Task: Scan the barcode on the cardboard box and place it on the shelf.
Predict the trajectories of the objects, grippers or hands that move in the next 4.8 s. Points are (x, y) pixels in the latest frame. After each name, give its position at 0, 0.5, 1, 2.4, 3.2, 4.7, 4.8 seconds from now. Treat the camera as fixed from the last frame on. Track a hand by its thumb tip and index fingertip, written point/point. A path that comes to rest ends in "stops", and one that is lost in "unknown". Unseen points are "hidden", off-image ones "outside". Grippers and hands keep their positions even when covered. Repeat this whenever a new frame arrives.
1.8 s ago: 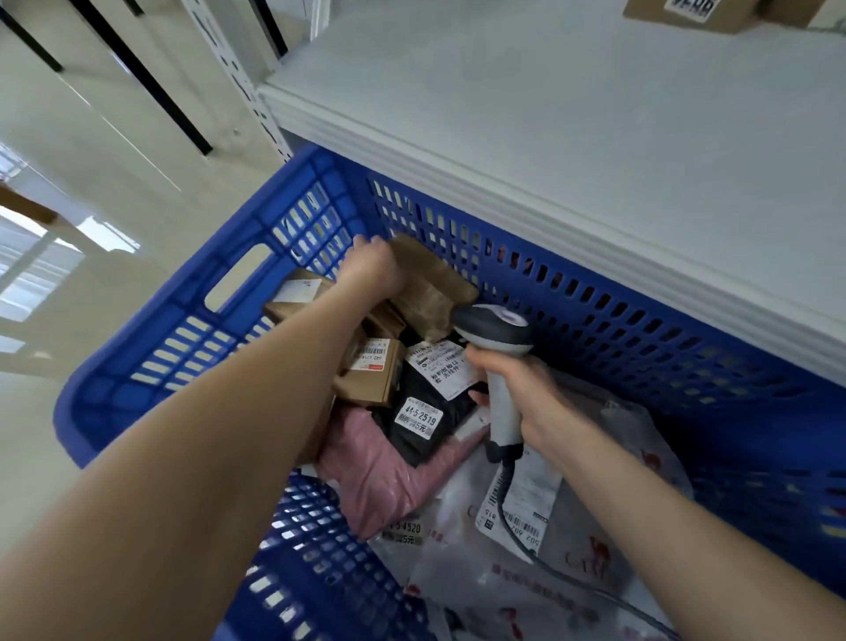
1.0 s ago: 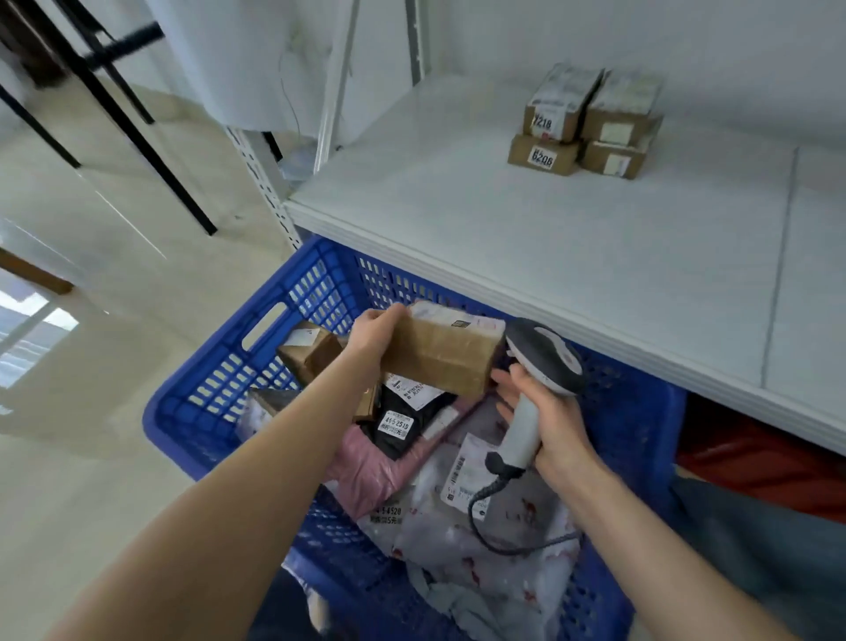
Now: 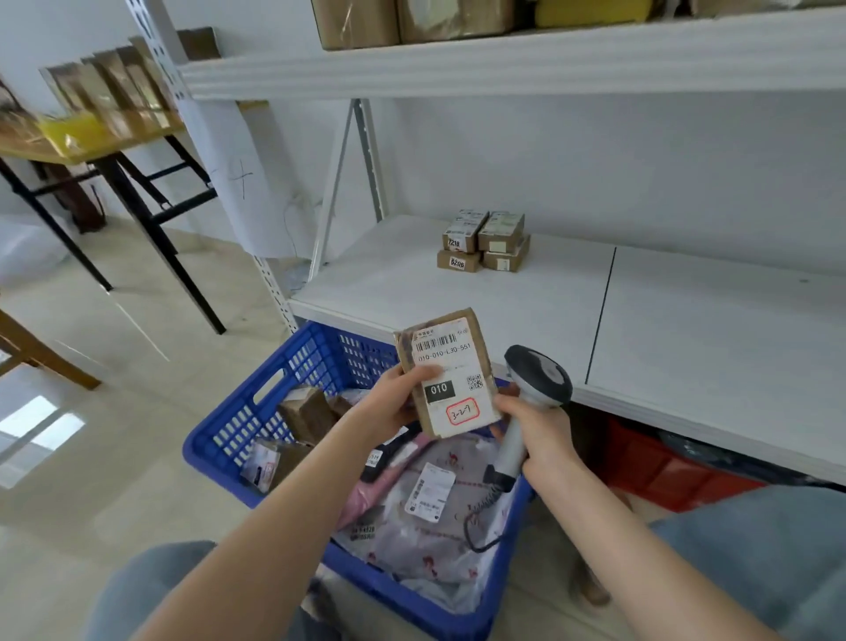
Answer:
gray handheld barcode scanner: (526, 407) (517, 443) (501, 464) (509, 375) (501, 306) (486, 307) (477, 312)
long taped cardboard box with 010 label: (448, 374) (451, 404) (444, 413) (443, 350) (460, 295) (434, 259) (433, 261)
left hand: (440, 379)/(440, 374) (446, 411)/(433, 393) (436, 420)/(415, 399) (431, 341)/(420, 346) (457, 289)/(451, 264) (439, 294)/(439, 257) (425, 303)/(428, 271)
right hand: (492, 403)/(502, 400) (486, 430)/(486, 445) (469, 457)/(471, 459) (481, 367)/(487, 363) (481, 296)/(485, 296) (466, 299)/(466, 297) (456, 304)/(455, 304)

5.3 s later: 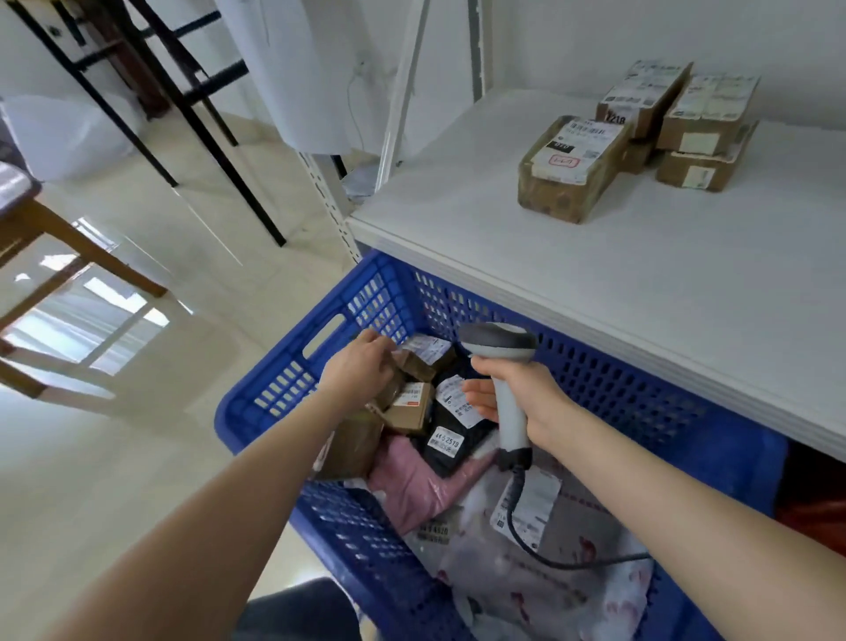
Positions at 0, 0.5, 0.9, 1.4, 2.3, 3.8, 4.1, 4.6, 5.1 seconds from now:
gray handheld barcode scanner: (505, 379) (464, 393) (479, 391) (601, 368) (676, 355) (632, 453) (630, 453) (631, 455) (636, 444)
chunky cardboard box with red-marked label: (385, 383) (363, 368) (369, 364) (485, 339) (588, 398) (541, 372) stops
left hand: (390, 363)/(394, 343) (393, 359)/(366, 326) (392, 349)/(393, 347) (441, 319)/(436, 299) (540, 391)/(547, 400) (527, 408)/(531, 383) (524, 408)/(533, 383) stops
right hand: (466, 363)/(467, 375) (435, 379)/(435, 389) (450, 375)/(448, 385) (556, 343)/(560, 344) (619, 349)/(626, 334) (577, 443)/(580, 469) (580, 445)/(582, 468) (580, 447)/(581, 466) (584, 433)/(584, 453)

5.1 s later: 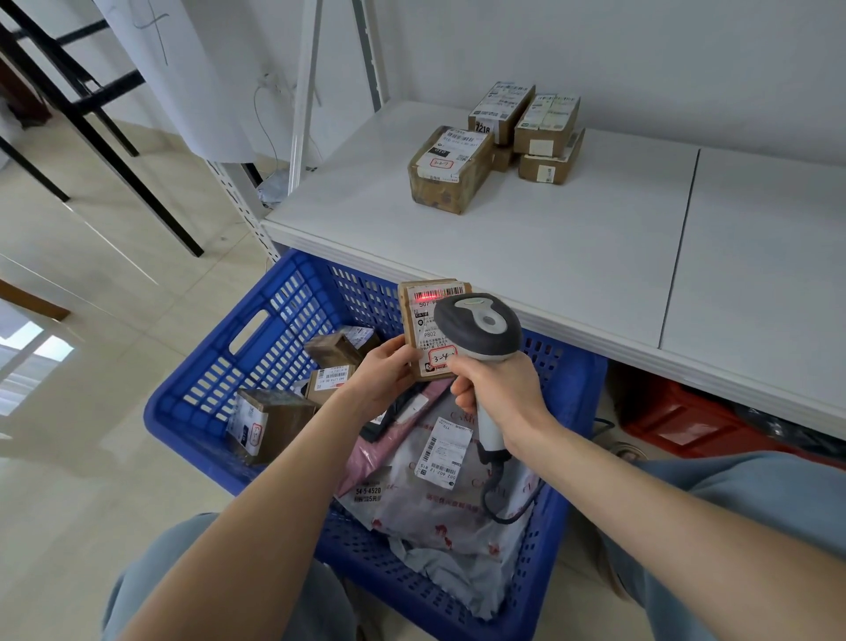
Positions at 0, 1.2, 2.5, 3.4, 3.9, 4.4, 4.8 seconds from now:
gray handheld barcode scanner: (482, 359) (491, 118) (366, 385) (333, 395) (337, 393) (454, 401) (484, 379)
chunky cardboard box with red-marked label: (434, 328) (448, 125) (450, 136) stops
wide taped cardboard box with 010 label: (268, 424) hidden (265, 416) (273, 417) (284, 411) (387, 397) (443, 392)
left hand: (423, 355)/(431, 340) (422, 109)/(430, 117) (284, 387)/(274, 387) (266, 399)/(272, 387) (291, 383)/(273, 399) (381, 382)/(382, 363) (432, 404)/(412, 411)
right hand: (450, 359)/(449, 371) (461, 115)/(467, 112) (342, 382)/(343, 386) (310, 395)/(311, 394) (312, 391)/(315, 390) (433, 400)/(433, 398) (463, 387)/(469, 383)

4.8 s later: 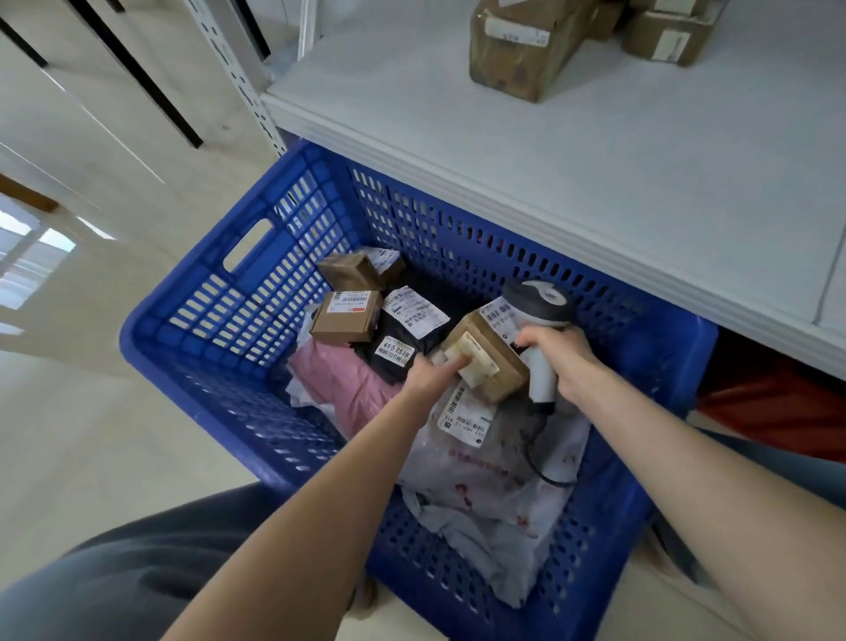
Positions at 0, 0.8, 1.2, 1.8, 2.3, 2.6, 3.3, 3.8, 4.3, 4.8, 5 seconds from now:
gray handheld barcode scanner: (539, 334) (542, 359) (600, 350) (590, 592) outside outside (827, 164) (819, 171) (811, 163) (780, 147) (787, 148)
wide taped cardboard box with 010 label: (492, 350) (482, 338) (473, 309) (480, 349) (484, 348) (486, 345) (628, 119) (627, 102) (626, 64) (630, 24) (634, 20)
left hand: (468, 356)/(441, 359) (467, 333)/(454, 343) (441, 338)/(442, 321) (447, 409)/(435, 347) (456, 411)/(429, 338) (459, 405)/(436, 337) (616, 86)/(602, 124) (700, 173)/(731, 53) (678, 179)/(713, 43) (652, 118)/outside (653, 123)/outside
right hand: (512, 342)/(518, 336) (517, 372)/(507, 357) (551, 368)/(542, 342) (529, 579)/(519, 626) (552, 625)/outside (551, 614)/outside (768, 136)/(779, 131) (771, 138)/(775, 141) (776, 119)/(758, 132) (751, 103)/(743, 115) (751, 109)/(746, 119)

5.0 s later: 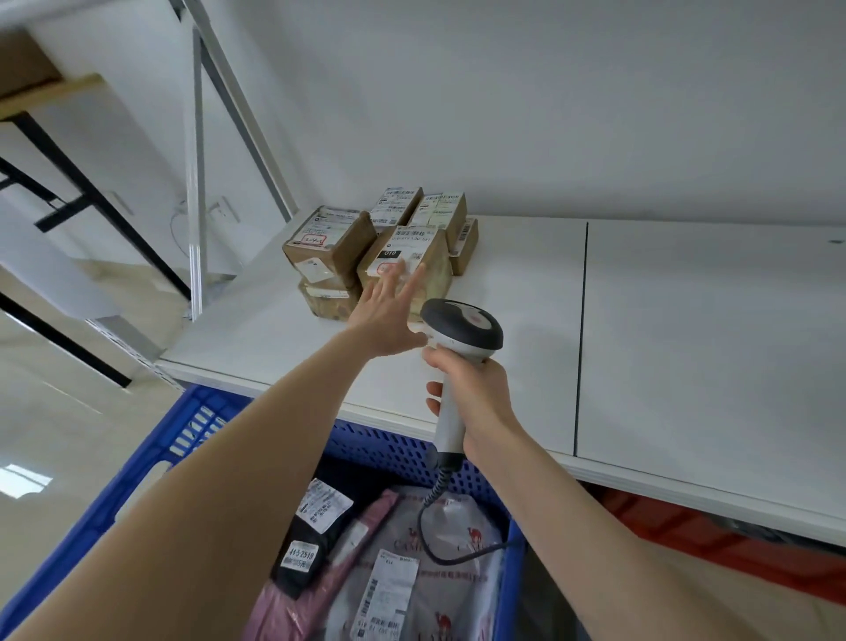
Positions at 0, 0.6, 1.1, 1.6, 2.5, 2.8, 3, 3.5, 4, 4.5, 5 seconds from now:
gray handheld barcode scanner: (459, 365) (349, 525) (341, 535) (346, 515) (383, 510) (349, 593) (348, 600) (344, 608) (384, 517) (443, 383) (472, 346)
flat cardboard box with small barcode label: (259, 521) (259, 521) (256, 522) (278, 499) (326, 492) (331, 484) (331, 487) (331, 484) (329, 465) (372, 289) (408, 246)
left hand: (423, 336)/(421, 261) (256, 547)/(249, 507) (283, 517)/(234, 517) (289, 526)/(240, 480) (286, 507)/(288, 495) (286, 516)/(288, 503) (288, 519)/(285, 505) (289, 518)/(287, 508) (278, 495)/(280, 484) (320, 307)/(314, 294) (368, 253)/(380, 224)
right hand: (424, 352)/(433, 352) (312, 515)/(317, 524) (314, 528)/(318, 536) (314, 511)/(317, 513) (344, 505)/(352, 497) (317, 594)/(313, 619) (314, 600)/(310, 631) (310, 607)/(306, 640) (345, 511)/(355, 500) (398, 371)/(419, 357) (430, 335)/(447, 322)

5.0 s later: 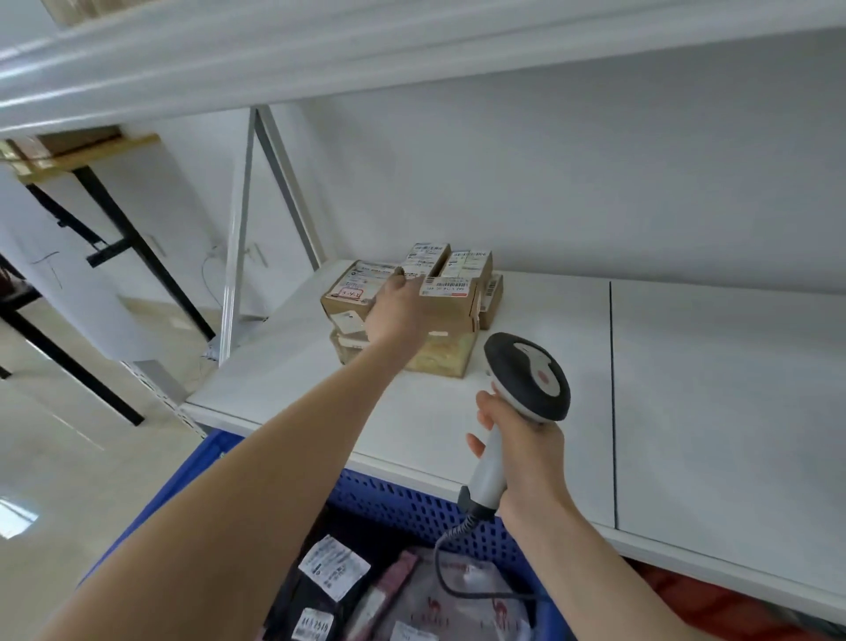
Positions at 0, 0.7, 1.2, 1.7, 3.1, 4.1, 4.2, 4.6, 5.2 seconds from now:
gray handheld barcode scanner: (516, 410) (500, 422) (493, 428) (424, 541) (388, 585) (417, 587) (406, 615) outside outside
small cardboard box with large white label: (265, 539) (265, 539) (265, 539) (265, 539) (322, 534) (349, 540) (349, 526) stops
left hand: (406, 309)/(417, 281) (467, 357)/(458, 286) (457, 352)/(455, 285) (331, 488)/(330, 438) (288, 559)/(309, 514) (336, 595)/(337, 560) (332, 591)/(327, 553) (327, 600)/(316, 558) (331, 595)/(316, 553)
right hand: (474, 398)/(488, 384) (459, 410)/(473, 406) (456, 416)/(466, 412) (383, 528)/(386, 537) (355, 560)/(361, 574) (378, 590)/(385, 573) (367, 610)/(367, 614) outside outside

